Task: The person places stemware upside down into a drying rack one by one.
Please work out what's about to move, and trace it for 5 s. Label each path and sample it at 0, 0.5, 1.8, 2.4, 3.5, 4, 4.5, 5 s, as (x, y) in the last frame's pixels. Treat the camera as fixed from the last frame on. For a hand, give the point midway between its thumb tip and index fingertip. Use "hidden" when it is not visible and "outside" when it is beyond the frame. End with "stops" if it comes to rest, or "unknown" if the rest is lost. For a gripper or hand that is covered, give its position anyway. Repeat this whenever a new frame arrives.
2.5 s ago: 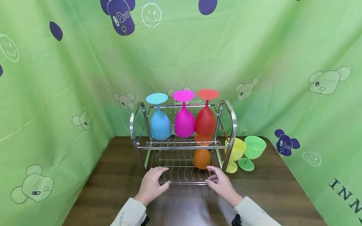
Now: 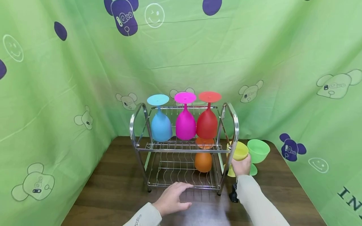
yellow plastic goblet: (238, 155) (238, 159) (243, 186) (226, 193) (205, 193) (197, 191) (199, 187) (203, 182)
left hand: (202, 195) (201, 195) (210, 188) (218, 189) (214, 190) (203, 186) (193, 180) (194, 179)
right hand: (249, 155) (248, 159) (256, 186) (238, 193) (213, 191) (208, 192) (214, 199) (208, 210)

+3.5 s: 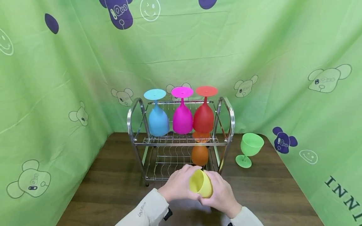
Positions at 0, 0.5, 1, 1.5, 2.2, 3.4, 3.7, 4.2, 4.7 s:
yellow plastic goblet: (203, 185) (195, 183) (197, 180) (201, 174) (205, 176) (203, 179) (201, 178) (197, 176) (194, 172)
left hand: (211, 182) (200, 179) (191, 174) (192, 172) (193, 174) (194, 185) (190, 178) (175, 171) (154, 166)
right hand: (210, 183) (205, 184) (211, 191) (205, 201) (217, 180) (210, 177) (208, 178) (204, 176) (201, 174)

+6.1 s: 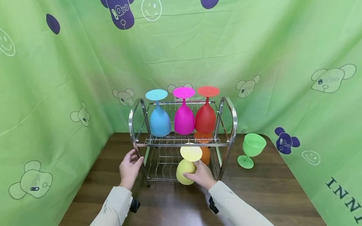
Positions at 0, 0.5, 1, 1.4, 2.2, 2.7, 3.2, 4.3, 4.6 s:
yellow plastic goblet: (188, 166) (186, 160) (184, 160) (184, 159) (184, 155) (184, 153) stops
left hand: (149, 154) (149, 154) (150, 155) (150, 157) (151, 157) (151, 157) (151, 157) (151, 166) (162, 168)
right hand: (196, 166) (194, 159) (193, 158) (191, 158) (193, 155) (194, 152) (196, 152) (204, 163) (210, 165)

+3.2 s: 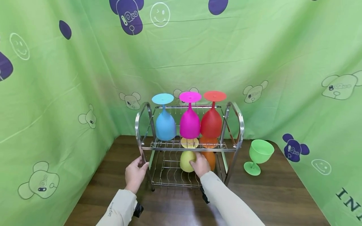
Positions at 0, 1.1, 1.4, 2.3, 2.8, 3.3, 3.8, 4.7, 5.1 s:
green plastic goblet: (259, 155) (259, 155) (259, 155) (259, 155) (259, 155) (259, 154) (259, 155) (257, 164) (255, 177)
left hand: (156, 160) (156, 169) (166, 172) (197, 181) (207, 187) (206, 196) stops
right hand: (201, 156) (209, 167) (215, 171) (254, 178) (277, 162) (274, 152) (274, 148) (273, 160) (271, 173)

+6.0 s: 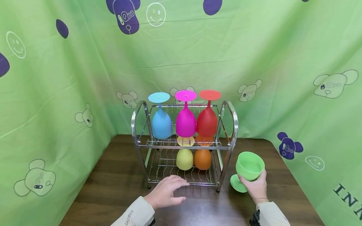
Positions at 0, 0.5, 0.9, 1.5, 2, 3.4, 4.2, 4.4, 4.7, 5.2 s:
green plastic goblet: (248, 169) (243, 179) (228, 185) (208, 189) (203, 189) (201, 180) (202, 174) (202, 172) (204, 174) (205, 176)
left hand: (196, 191) (199, 183) (204, 179) (212, 184) (212, 187) (201, 182) (198, 179) (197, 178) (198, 180) (196, 185)
right hand: (260, 170) (253, 181) (241, 185) (221, 189) (216, 187) (211, 183) (218, 180) (219, 178) (219, 175) (215, 173)

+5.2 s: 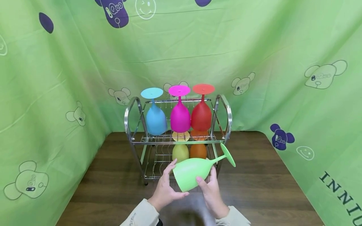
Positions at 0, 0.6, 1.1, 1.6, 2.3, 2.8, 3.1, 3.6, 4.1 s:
green plastic goblet: (200, 170) (196, 172) (190, 172) (183, 166) (178, 163) (169, 161) (168, 160) (165, 158) (162, 154)
left hand: (192, 179) (184, 177) (154, 162) (139, 152) (148, 153) (148, 156) (148, 158) stops
right hand: (211, 167) (205, 172) (198, 172) (190, 166) (186, 164) (177, 162) (176, 160) (174, 158) (175, 152)

